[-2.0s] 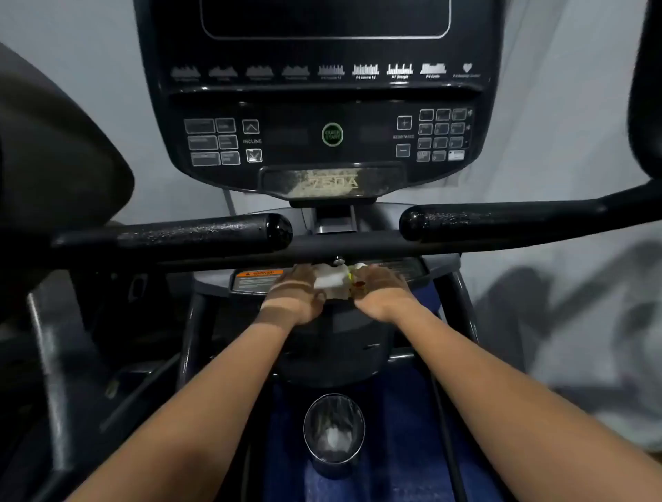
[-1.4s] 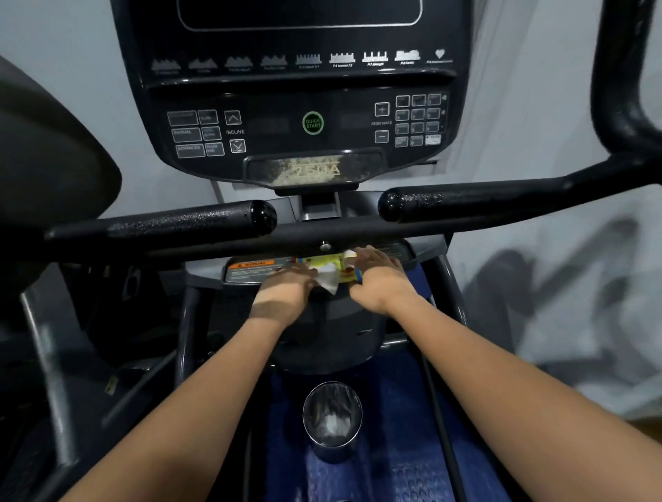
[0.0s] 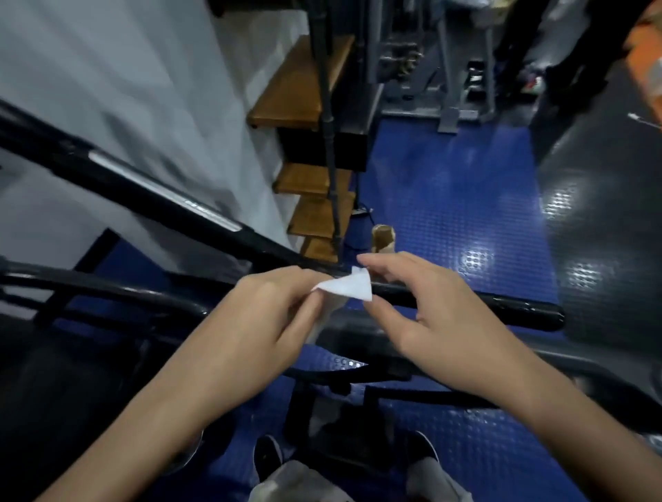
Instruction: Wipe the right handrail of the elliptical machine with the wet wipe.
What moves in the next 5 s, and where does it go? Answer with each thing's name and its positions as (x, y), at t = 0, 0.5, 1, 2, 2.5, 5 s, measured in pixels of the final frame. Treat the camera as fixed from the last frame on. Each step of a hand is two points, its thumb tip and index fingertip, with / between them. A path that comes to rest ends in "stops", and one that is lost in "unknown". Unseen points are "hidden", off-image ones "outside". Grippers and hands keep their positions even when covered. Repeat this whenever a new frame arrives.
white wet wipe: (344, 288) (497, 315) (497, 292) (489, 301) (537, 303) (480, 306)
left hand: (323, 289)/(348, 283) (499, 286)/(511, 292) (476, 285)/(498, 268) (478, 302)/(463, 287) (519, 284)/(508, 303) (478, 300)/(477, 293)
right hand: (364, 293)/(354, 248) (551, 316)/(534, 286) (555, 300)/(532, 290) (569, 293)/(529, 285) (504, 344)/(505, 346) unknown

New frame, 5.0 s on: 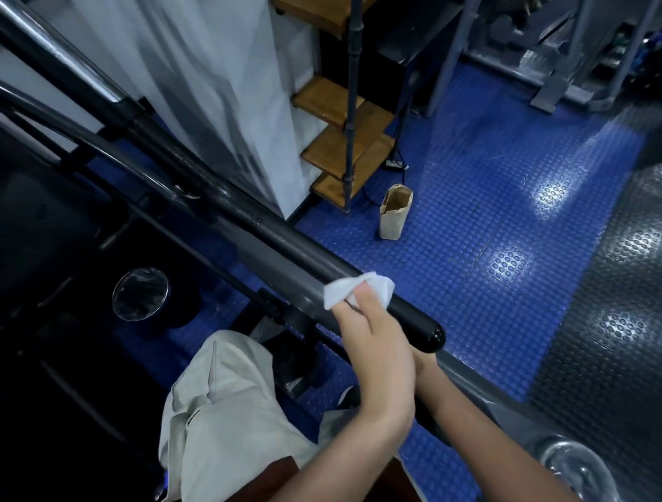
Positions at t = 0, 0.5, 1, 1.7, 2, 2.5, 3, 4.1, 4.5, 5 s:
white wet wipe: (360, 290) (291, 242) (294, 241) (255, 215) (339, 276) (238, 208) (297, 235) (269, 223) (209, 188) (201, 179)
left hand: (358, 282)/(369, 276) (263, 229)/(311, 227) (273, 219)/(312, 230) (243, 192)/(279, 206) (334, 255)/(352, 267) (235, 187)/(250, 201) (276, 224)/(284, 222) (277, 227)/(225, 206) (212, 185)/(227, 195) (221, 185)/(162, 166)

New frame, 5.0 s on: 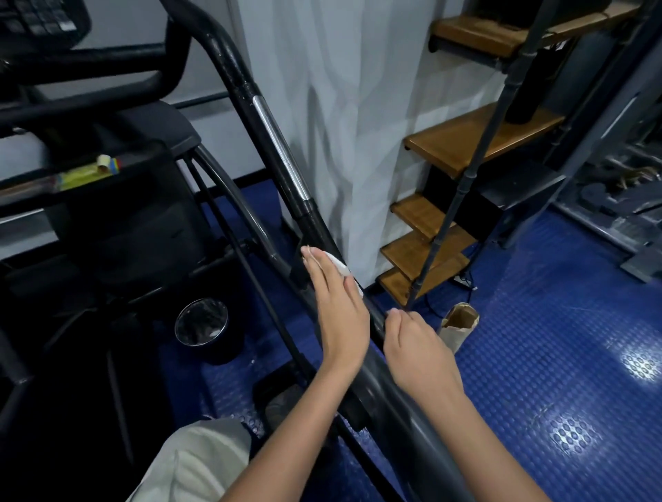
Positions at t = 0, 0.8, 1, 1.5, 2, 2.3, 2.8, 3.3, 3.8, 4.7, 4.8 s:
white wet wipe: (337, 265) (325, 199) (332, 254) (313, 179) (277, 111) (328, 231) (310, 166) (264, 84) (277, 161) (242, 94) (247, 111)
left hand: (349, 274)/(314, 248) (320, 197)/(306, 191) (324, 247)/(323, 225) (300, 167)/(288, 172) (270, 78)/(243, 98) (320, 226)/(310, 221) (301, 153)/(284, 163) (254, 88)/(250, 55) (277, 150)/(286, 160) (252, 77)/(249, 105) (266, 105)/(265, 126)
right hand: (396, 323)/(392, 334) (352, 278)/(351, 298) (350, 273)/(349, 294) (352, 276)/(349, 290) (349, 269)/(344, 287) (348, 265)/(344, 288) (348, 265)/(345, 289) (344, 259)/(342, 288) (336, 222)/(320, 252) (337, 224)/(323, 257) (334, 224)/(321, 251)

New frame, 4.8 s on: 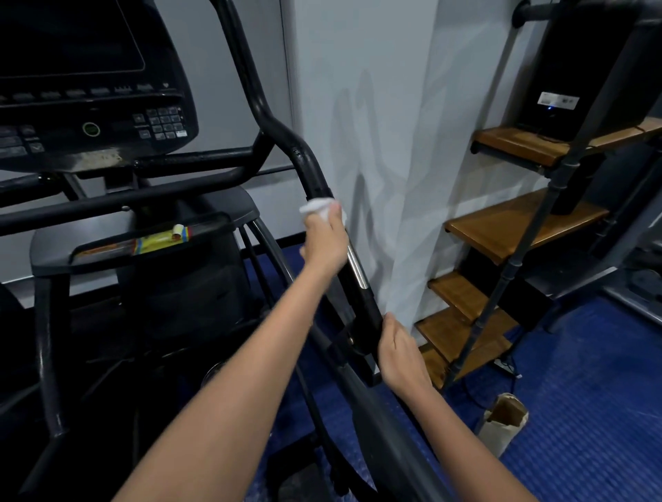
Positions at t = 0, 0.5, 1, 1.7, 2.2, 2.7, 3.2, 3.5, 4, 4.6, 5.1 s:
white wet wipe: (319, 208) (317, 193) (317, 207) (291, 146) (294, 140) (299, 152) (297, 149) (284, 122) (280, 123) (281, 121) (272, 117)
left hand: (336, 205)/(331, 220) (327, 182)/(317, 200) (328, 191)/(333, 216) (298, 136)/(305, 154) (281, 111)/(310, 133) (289, 129)/(303, 147) (286, 129)/(296, 145) (276, 107)/(267, 128) (264, 105)/(267, 127) (270, 100)/(270, 124) (264, 104)/(267, 111)
right hand: (388, 313)/(374, 338) (385, 304)/(369, 321) (373, 270)/(357, 285) (350, 218)/(337, 242) (332, 187)/(322, 212) (323, 165)/(310, 185) (318, 153)/(309, 170) (318, 151)/(306, 167) (319, 158)/(312, 172) (316, 166)/(317, 158) (291, 125)/(287, 137)

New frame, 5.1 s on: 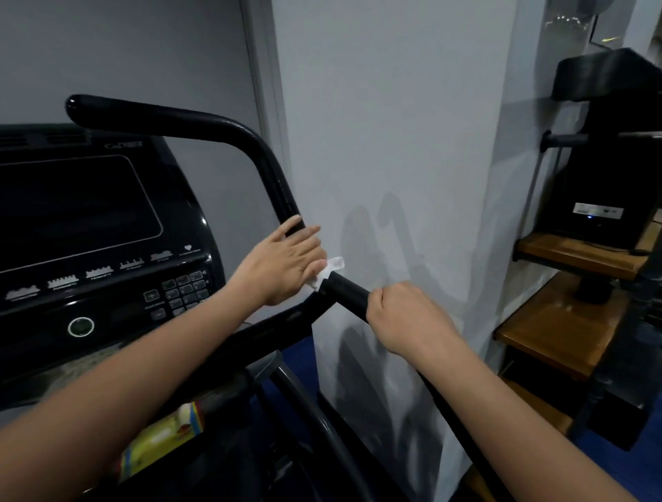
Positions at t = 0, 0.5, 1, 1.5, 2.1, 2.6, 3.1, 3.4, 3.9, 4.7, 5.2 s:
white wet wipe: (328, 270) (273, 156) (298, 210) (191, 117) (266, 151) (184, 113) (188, 120) (183, 119) (175, 116) (154, 109) (228, 123)
left hand: (322, 261)/(315, 260) (268, 140)/(253, 145) (291, 194)/(278, 195) (160, 103)/(157, 106) (257, 131)/(239, 142) (163, 102)/(145, 111) (177, 111)/(160, 124) (154, 101)/(140, 116) (166, 114)/(150, 122) (140, 97)/(123, 114) (210, 132)/(209, 130)
right hand: (383, 295)/(387, 316) (325, 264)/(326, 275) (312, 254)/(312, 269) (290, 198)/(289, 226) (290, 200)/(291, 219) (280, 186)/(284, 208) (281, 186)/(284, 208) (279, 184)/(276, 188) (280, 184)/(277, 185) (279, 185)/(275, 189) (280, 185)/(273, 191)

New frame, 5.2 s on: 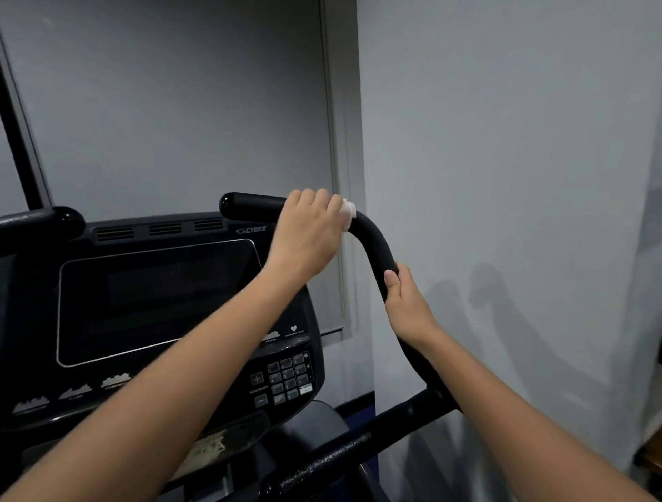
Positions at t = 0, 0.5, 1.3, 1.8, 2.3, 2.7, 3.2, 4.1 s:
white wet wipe: (346, 211) (217, 202) (331, 213) (297, 208) (344, 215) (345, 216) (286, 207) (285, 207)
left hand: (330, 220)/(328, 217) (273, 192)/(264, 204) (309, 214)/(322, 200) (279, 223)/(279, 200) (332, 214)/(335, 206) (326, 215)/(335, 207) (261, 210)/(265, 204) (272, 226)/(260, 206)

